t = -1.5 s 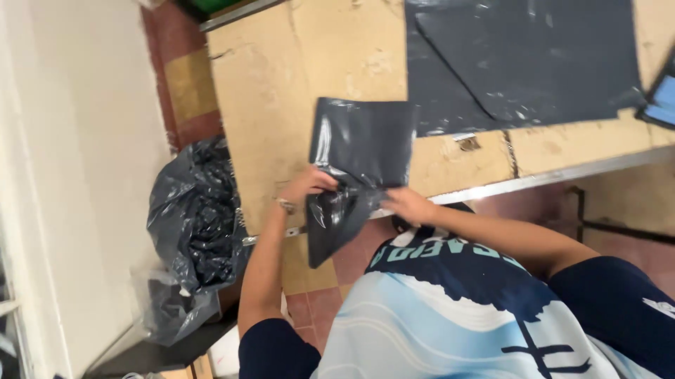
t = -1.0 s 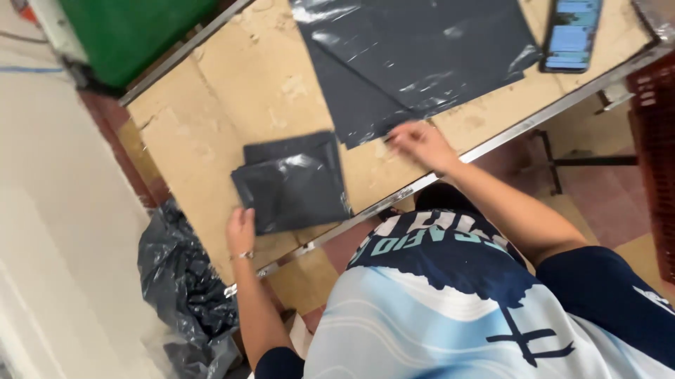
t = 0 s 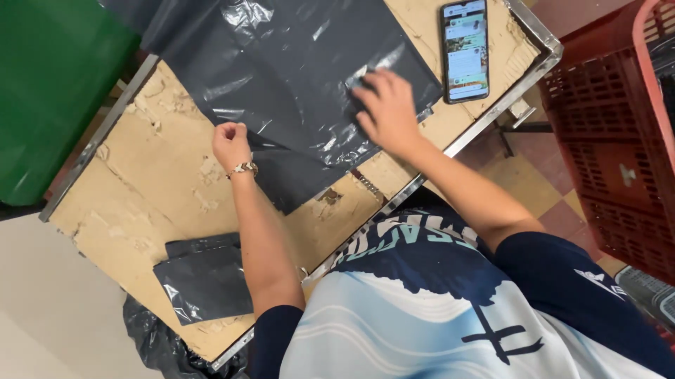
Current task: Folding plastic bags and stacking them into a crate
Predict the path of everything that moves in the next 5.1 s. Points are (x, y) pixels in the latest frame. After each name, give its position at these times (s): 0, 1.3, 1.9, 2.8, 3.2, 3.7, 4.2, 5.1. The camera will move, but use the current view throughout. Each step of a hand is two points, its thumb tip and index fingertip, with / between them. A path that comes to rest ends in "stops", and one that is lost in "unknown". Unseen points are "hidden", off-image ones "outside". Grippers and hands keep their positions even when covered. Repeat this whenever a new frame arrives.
black plastic bag: (290, 79) (308, 89) (281, 71) (282, 74) (280, 73) (269, 76) (328, 243) (266, 61)
left hand: (242, 126)/(239, 129) (251, 116)/(252, 110) (251, 105)/(251, 103) (327, 185)/(303, 155) (323, 192)/(298, 163) (319, 183)/(292, 166) outside (191, 92)/(158, 91)
right hand: (361, 110)/(359, 89) (342, 133)/(337, 114) (374, 75)/(400, 40) (366, 69)/(404, 37) (368, 70)/(409, 28) (347, 28)/(358, 6) (559, 191)/(513, 142) outside

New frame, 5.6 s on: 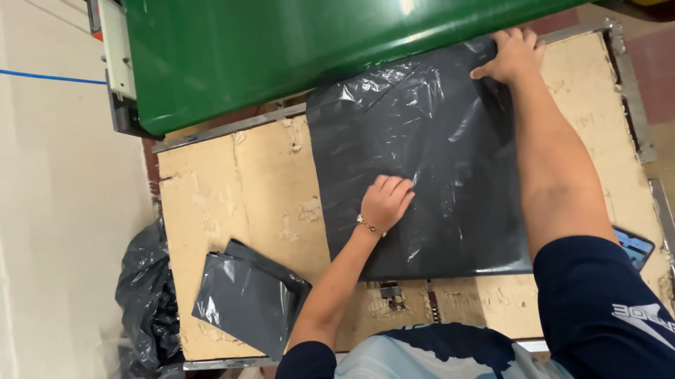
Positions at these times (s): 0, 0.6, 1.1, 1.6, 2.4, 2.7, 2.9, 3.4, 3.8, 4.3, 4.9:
black plastic bag: (249, 298) (249, 298) (249, 298) (249, 298) (249, 298) (259, 309) (263, 292) (229, 327) hidden hidden hidden
black plastic bag: (420, 168) (425, 224) (421, 229) (457, 268) (526, 316) (417, 285) (421, 293) (321, 356) (246, 305) (253, 299) outside
left hand: (410, 187)/(409, 182) (340, 193)/(345, 178) (370, 291)/(361, 279) (428, 232)/(436, 254) (454, 345)/(433, 336) (229, 293)/(214, 284) (203, 294)/(203, 293) (218, 331)/(241, 310) (198, 299)/(195, 294) (238, 275)/(217, 263) outside
right hand: (469, 75)/(488, 36) (534, 273)/(506, 253) (446, 288)/(438, 260) (457, 338)/(449, 315) (521, 293)/(530, 295) (458, 296)/(459, 283) (460, 303)/(459, 296) outside/(343, 357) (279, 316)/(278, 313) outside/(244, 359) (369, 353)/(371, 341)

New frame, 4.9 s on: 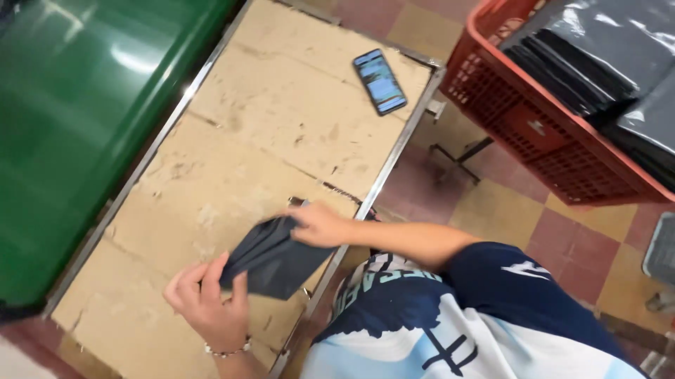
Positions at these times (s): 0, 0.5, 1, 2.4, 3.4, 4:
black plastic bag: (276, 258) (629, 22) hidden hidden hidden hidden
black plastic bag: hidden (65, 123) (65, 123) (156, 285) (153, 304) (145, 286)
left hand: (227, 270)/(223, 260) (241, 240)/(236, 233) (246, 263)/(246, 261) (200, 375)/(217, 347) (98, 369)/(88, 374) (140, 328)/(113, 344)
right hand: (297, 227)/(290, 219) outside unknown

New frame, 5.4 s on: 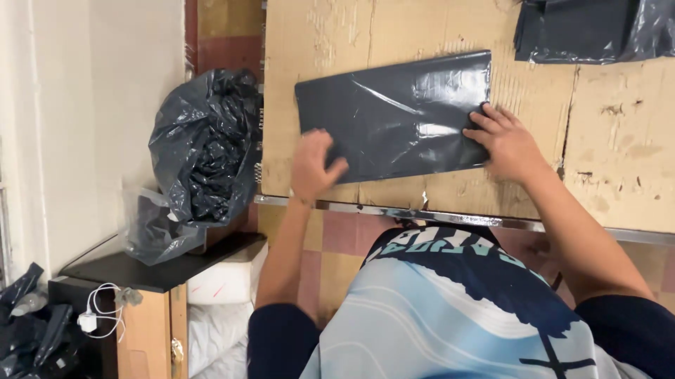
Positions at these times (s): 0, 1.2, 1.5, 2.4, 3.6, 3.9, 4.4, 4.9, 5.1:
black plastic bag: (395, 118) (390, 128) (356, 121) (347, 108) stops
black plastic bag: (596, 29) (596, 29) (596, 29) (613, 63) (615, 174) (609, 56) (556, 48) (564, 43) (565, 45)
left hand: (342, 158)/(328, 138) (354, 103)/(342, 97) (373, 53)/(358, 49) (481, 67)/(463, 91) (482, 270)/(479, 260) outside (466, 24)/(452, 20) (584, 95)/(593, 64) (591, 85)/(588, 65)
right hand: (483, 168)/(467, 134) (524, 144)/(515, 136) outside outside outside outside outside outside outside

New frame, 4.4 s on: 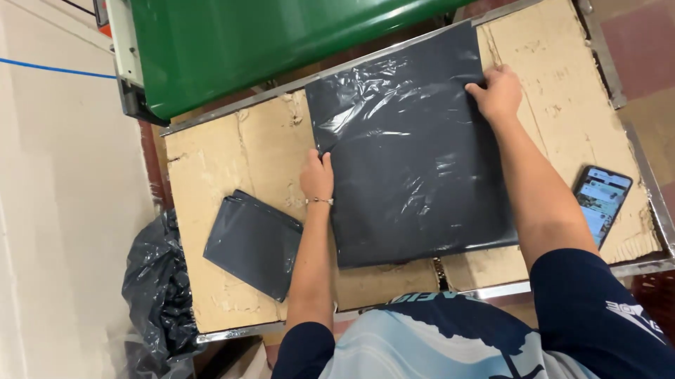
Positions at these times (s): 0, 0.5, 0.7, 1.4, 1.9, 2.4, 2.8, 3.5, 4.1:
black plastic bag: (409, 147) (411, 143) (411, 146) (424, 210) (417, 214) (425, 229) (474, 232) (502, 266) (259, 243)
left hand: (327, 156)/(317, 156) (430, 191)/(426, 167) (427, 187)/(424, 168) (347, 180)/(342, 174) (376, 280)/(369, 257) (404, 295)/(403, 292) (419, 190)/(425, 218) (445, 264)/(447, 252) (224, 227)/(212, 226)
right hand: (465, 85)/(484, 83) (459, 89)/(492, 67) (459, 82)/(485, 66) (502, 225)/(493, 218) (494, 260)/(487, 229) (399, 294)/(396, 261) (484, 281)/(478, 276) (491, 259)/(499, 257) (285, 266)/(290, 251)

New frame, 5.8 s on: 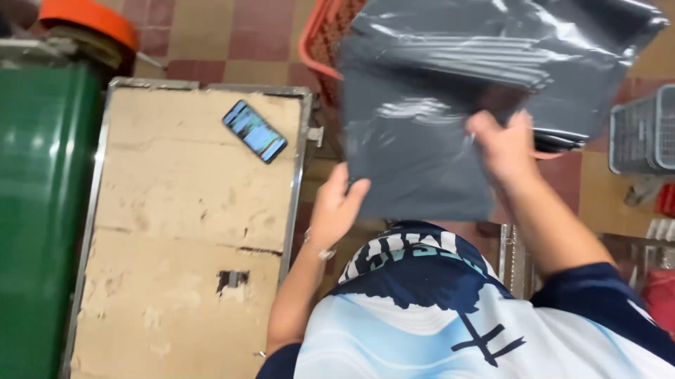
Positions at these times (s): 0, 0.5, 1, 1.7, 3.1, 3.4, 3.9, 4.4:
black plastic bag: (422, 137) (557, 55) hidden hidden hidden hidden hidden hidden
black plastic bag: hidden hidden hidden hidden outside outside outside (47, 231)
left hand: (363, 180)/(354, 171) (434, 150)/(437, 139) (300, 259)/(301, 250) outside (108, 342)/(110, 339) (71, 341)/(80, 338) (62, 359)/(80, 348) outside
right hand: (467, 120)/(485, 117) (607, 31)/(626, 21) (365, 107)/(376, 70) (225, 270)/(214, 255) (124, 232)/(125, 219) (80, 223)/(86, 218) (73, 212)/(93, 211) (159, 293)/(173, 307)

